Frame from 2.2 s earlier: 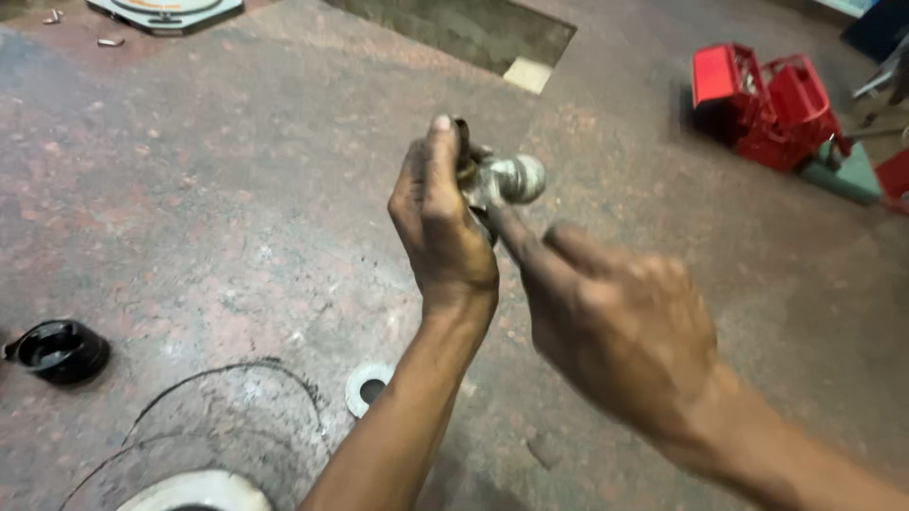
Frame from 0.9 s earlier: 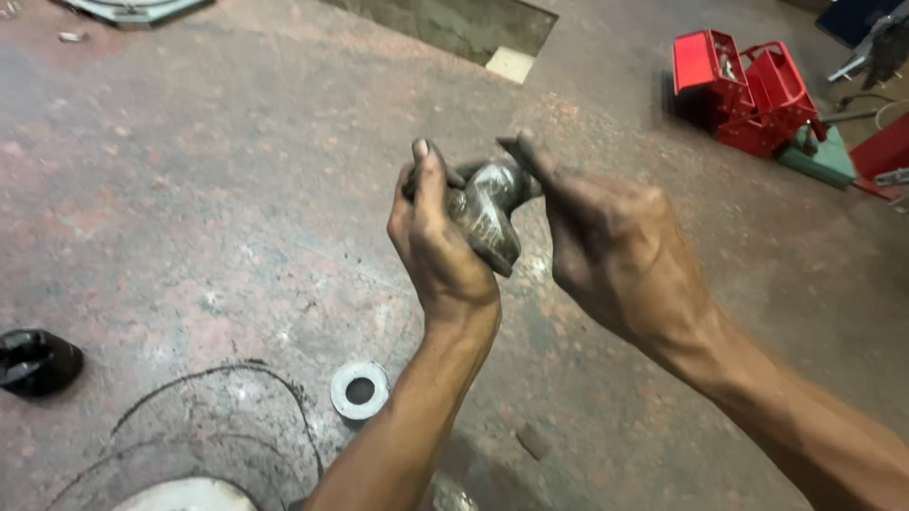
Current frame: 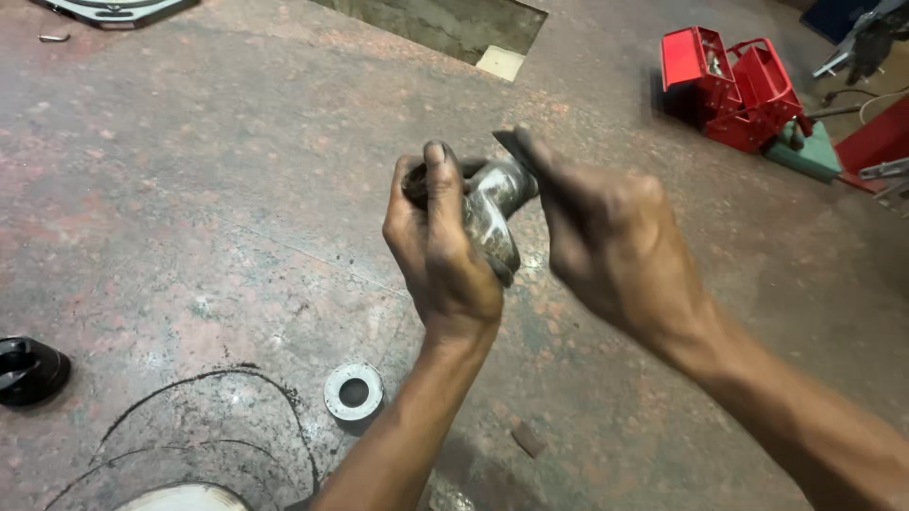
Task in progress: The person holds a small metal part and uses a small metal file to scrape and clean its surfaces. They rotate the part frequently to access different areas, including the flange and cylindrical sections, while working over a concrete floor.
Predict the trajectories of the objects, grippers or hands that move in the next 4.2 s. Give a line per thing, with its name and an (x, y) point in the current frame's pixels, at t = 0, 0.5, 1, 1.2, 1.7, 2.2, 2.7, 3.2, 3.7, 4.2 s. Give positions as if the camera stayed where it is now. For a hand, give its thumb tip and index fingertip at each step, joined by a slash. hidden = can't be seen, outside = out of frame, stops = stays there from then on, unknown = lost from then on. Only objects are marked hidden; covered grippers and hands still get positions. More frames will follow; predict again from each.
metal elbow housing with flange: (487, 213) (481, 214) (485, 222) (485, 222) (485, 215) (483, 214) (507, 200) (516, 225) (499, 240) (492, 232)
small dark metal file blade: (511, 145) (509, 159) (490, 196) (489, 204) (506, 196) (506, 182) (557, 135) (539, 149) (518, 178) (507, 210)
left hand: (427, 156)/(475, 182) (413, 159)/(465, 181) (395, 173)/(442, 195) (394, 172)/(440, 194) (399, 177)/(446, 192) (399, 179)/(447, 198) (441, 171)/(481, 157) (473, 209)/(498, 181) (459, 217)/(484, 189) (448, 212)/(473, 197)
right hand: (545, 178)/(519, 149) (552, 201)/(522, 162) (531, 232)/(497, 193) (539, 249)/(505, 202) (543, 230)/(508, 179) (547, 223)/(514, 160) (582, 182)/(570, 123) (569, 194)/(555, 136) (544, 210)/(518, 176) (534, 239)/(497, 204)

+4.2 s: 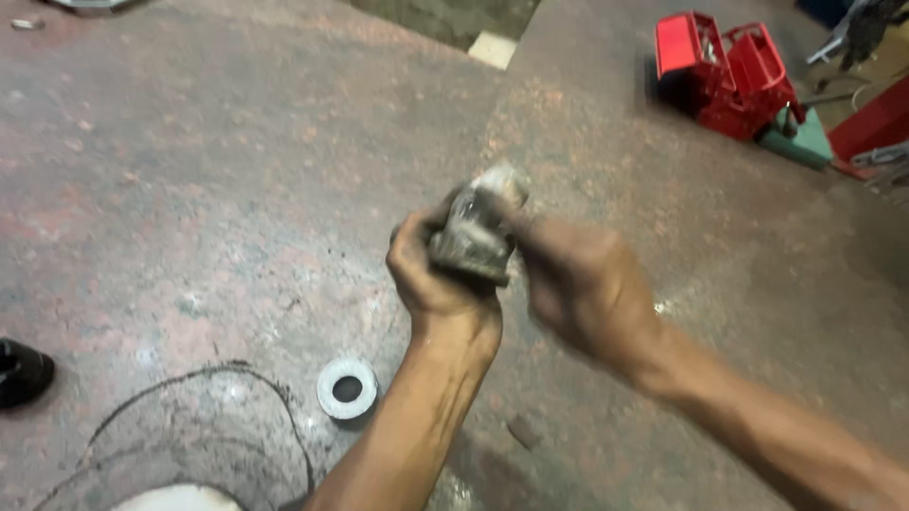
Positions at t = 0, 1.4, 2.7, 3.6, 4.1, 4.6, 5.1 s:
metal elbow housing with flange: (476, 230) (476, 239) (447, 238) (478, 259) (515, 261) (515, 253) (529, 255)
small dark metal file blade: (490, 207) (503, 180) (454, 227) (521, 180) (533, 211) (544, 197) (552, 201)
left hand: (430, 210)/(455, 195) (430, 231)/(459, 204) (397, 218)/(432, 190) (438, 226)/(460, 198) (514, 229)/(518, 192) (561, 258)/(486, 171) (586, 306)/(478, 175)
right hand: (519, 236)/(480, 201) (523, 230)/(497, 160) (513, 273)/(455, 220) (549, 224)/(528, 169) (557, 229)/(561, 239) (570, 216)/(581, 222) (586, 226)/(591, 235)

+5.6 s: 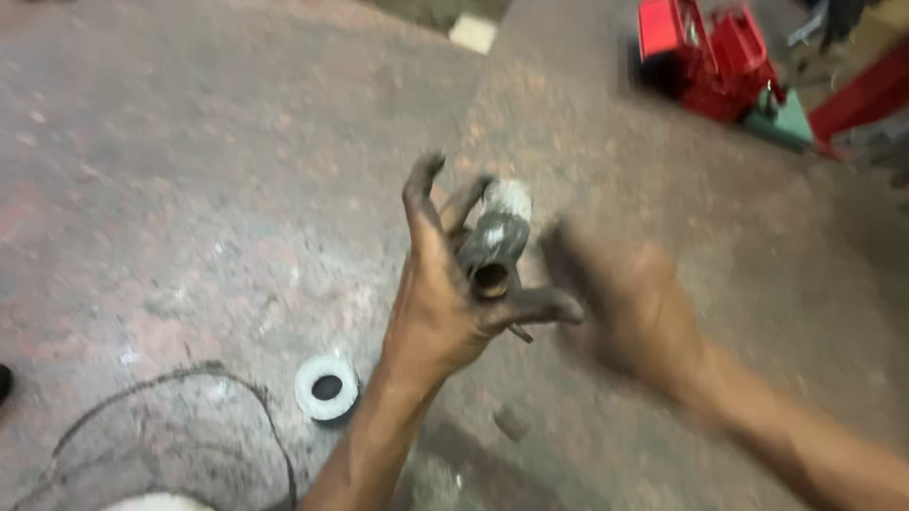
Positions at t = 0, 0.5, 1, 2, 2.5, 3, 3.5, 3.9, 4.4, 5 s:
metal elbow housing with flange: (497, 241) (505, 249) (521, 261) (490, 234) (483, 237) (477, 213) (501, 243) (453, 248) (436, 280) (421, 261)
small dark metal file blade: (515, 213) (499, 247) (592, 166) (545, 172) (562, 166) (579, 160) (552, 163) (500, 237) (475, 271) (485, 246)
left hand: (570, 317)/(426, 155) (578, 313)/(434, 154) (587, 341)/(465, 155) (438, 197)/(477, 233) (404, 203)/(463, 240) (431, 203)/(450, 204) (476, 211)/(516, 209) (385, 204)/(432, 210) (363, 245)/(406, 248) (346, 234)/(387, 227)
right hand: (554, 287)/(557, 248) (537, 280)/(548, 281) (608, 181)/(585, 159) (575, 207)/(575, 222) (538, 267)/(541, 266) (610, 197)/(599, 220) (580, 191)/(584, 212) (528, 260)/(542, 283) (496, 292)/(511, 308) (500, 264)/(493, 282)

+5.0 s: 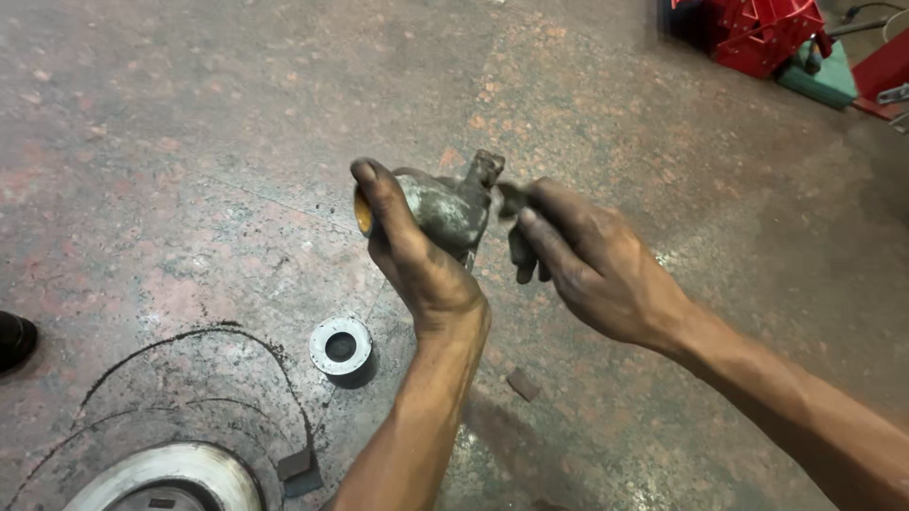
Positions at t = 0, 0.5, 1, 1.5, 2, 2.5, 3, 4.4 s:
metal elbow housing with flange: (440, 213) (438, 214) (442, 205) (443, 203) (447, 209) (447, 202) (455, 202) (453, 178)
small dark metal file blade: (510, 199) (499, 217) (489, 234) (494, 210) (487, 207) (491, 197) (497, 216) (516, 187)
left hand: (360, 179)/(403, 178) (372, 184)/(417, 190) (369, 161)/(423, 185) (376, 154)/(419, 176) (402, 159)/(434, 204) (359, 151)/(364, 146) (353, 166)/(376, 185) (364, 177)/(455, 182)
right hand: (525, 217)/(516, 238) (500, 232)/(500, 268) (500, 248)/(513, 287) (516, 235)/(529, 260) (521, 237)/(536, 262) (526, 224)/(541, 250) (508, 247)/(532, 271) (474, 237)/(524, 214)

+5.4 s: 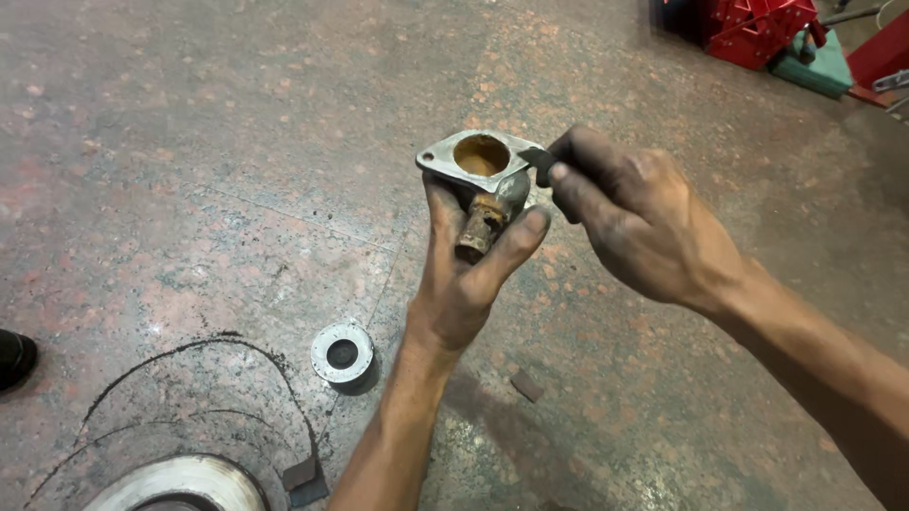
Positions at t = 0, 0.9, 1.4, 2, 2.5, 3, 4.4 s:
metal elbow housing with flange: (483, 185) (462, 213) (459, 206) (453, 214) (452, 209) (440, 214) (478, 223)
small dark metal file blade: (537, 159) (579, 194) (665, 194) (551, 203) (563, 200) (547, 218) (590, 204)
left hand: (533, 231)/(488, 148) (429, 185)/(455, 175) (420, 182)/(451, 164) (404, 182)/(451, 171) (402, 182)/(452, 170) (389, 186)/(433, 176) (401, 167)/(474, 190)
right hand: (561, 176)/(566, 200) (509, 197)/(532, 222) (502, 214)/(517, 234) (512, 204)/(532, 237) (499, 202)/(520, 234) (481, 226)/(500, 250) (510, 242)/(525, 242)

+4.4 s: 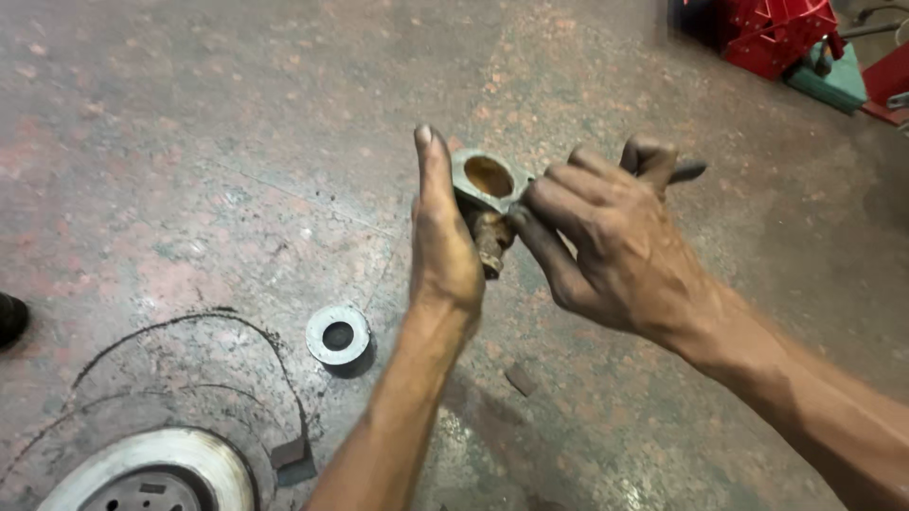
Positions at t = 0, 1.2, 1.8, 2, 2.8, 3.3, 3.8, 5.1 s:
metal elbow housing with flange: (486, 203) (484, 189) (474, 192) (479, 194) (507, 203) (505, 202) (508, 210) (502, 196)
small dark metal file blade: (604, 189) (531, 202) (503, 251) (500, 221) (553, 175) (543, 193) (516, 201) (516, 177)
left hand: (410, 139)/(483, 169) (399, 135)/(410, 117) (393, 153)/(476, 202) (400, 149)/(478, 212) (476, 135)/(472, 167) (464, 154)/(447, 163) (486, 158)/(445, 172) (439, 139)/(490, 153)
right hand: (518, 224)/(533, 226) (543, 221)/(550, 215) (528, 258)/(542, 277) (527, 230)/(542, 248) (565, 196)/(559, 210) (563, 226)/(560, 246) (567, 231)/(572, 248) (568, 208)/(576, 223)

